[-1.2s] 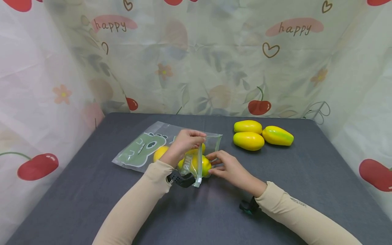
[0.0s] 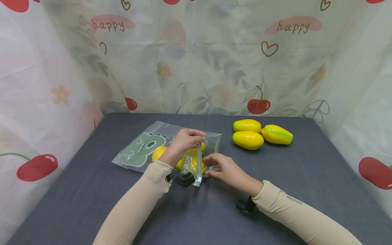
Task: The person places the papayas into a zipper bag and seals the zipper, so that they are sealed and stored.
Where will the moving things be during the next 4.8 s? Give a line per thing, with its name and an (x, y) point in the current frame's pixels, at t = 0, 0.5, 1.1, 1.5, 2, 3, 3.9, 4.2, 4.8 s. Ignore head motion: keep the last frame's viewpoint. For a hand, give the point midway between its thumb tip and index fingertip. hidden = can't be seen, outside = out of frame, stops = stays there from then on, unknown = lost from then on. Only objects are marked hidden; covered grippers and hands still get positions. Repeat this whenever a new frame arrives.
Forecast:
right hand: (203, 166) (210, 159) (225, 138) (238, 129) (248, 125) (249, 133) (248, 137) (248, 137) (244, 138)

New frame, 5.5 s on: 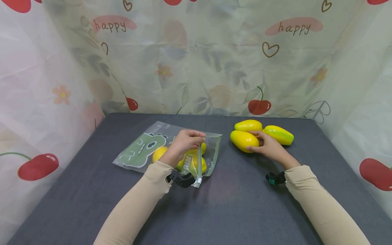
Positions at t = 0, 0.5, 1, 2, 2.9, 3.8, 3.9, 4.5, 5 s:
yellow papaya: (245, 142) (247, 137) (242, 143) (223, 165) (207, 161) (198, 163) (197, 163) (195, 161) (194, 161)
right hand: (246, 139) (249, 136) (245, 142) (225, 162) (213, 159) (209, 164) (208, 165) (207, 168) (207, 169)

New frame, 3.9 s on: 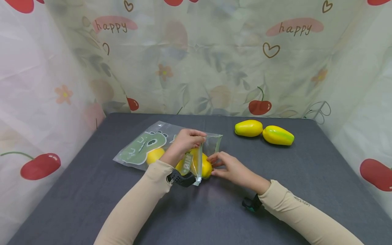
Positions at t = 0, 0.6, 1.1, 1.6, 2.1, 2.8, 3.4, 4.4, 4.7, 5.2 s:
right hand: (209, 165) (207, 168) (207, 169) (211, 164) (233, 139) (262, 123) (273, 125) (271, 133) (272, 131) (270, 125)

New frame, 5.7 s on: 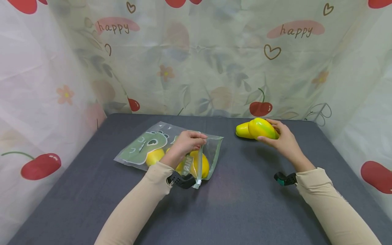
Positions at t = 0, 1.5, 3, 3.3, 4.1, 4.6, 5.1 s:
yellow papaya with green streak: (264, 131) (229, 163) (210, 162) (209, 162) (206, 166) (200, 166) (196, 166)
right hand: (260, 127) (225, 159) (211, 160) (211, 160) (211, 164) stops

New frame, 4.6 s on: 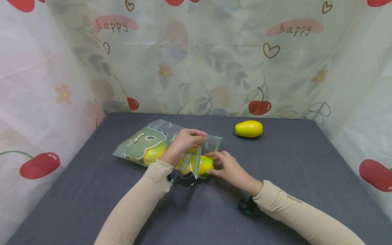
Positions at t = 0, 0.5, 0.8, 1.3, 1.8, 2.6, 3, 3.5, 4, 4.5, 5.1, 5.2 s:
right hand: (206, 163) (207, 164) (205, 165) (204, 166) (206, 166) (229, 136) (244, 124) (251, 122) (250, 123) (247, 127) stops

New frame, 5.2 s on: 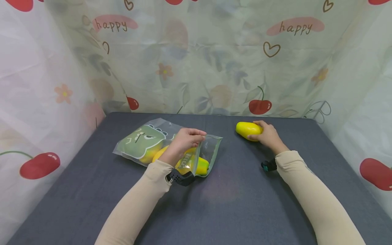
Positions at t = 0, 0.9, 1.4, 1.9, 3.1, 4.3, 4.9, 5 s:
yellow papaya: (250, 131) (244, 132) (237, 143) (229, 158) (217, 157) (202, 153) stops
right hand: (249, 129) (244, 131) (237, 142) (228, 156) (220, 156) (208, 155) stops

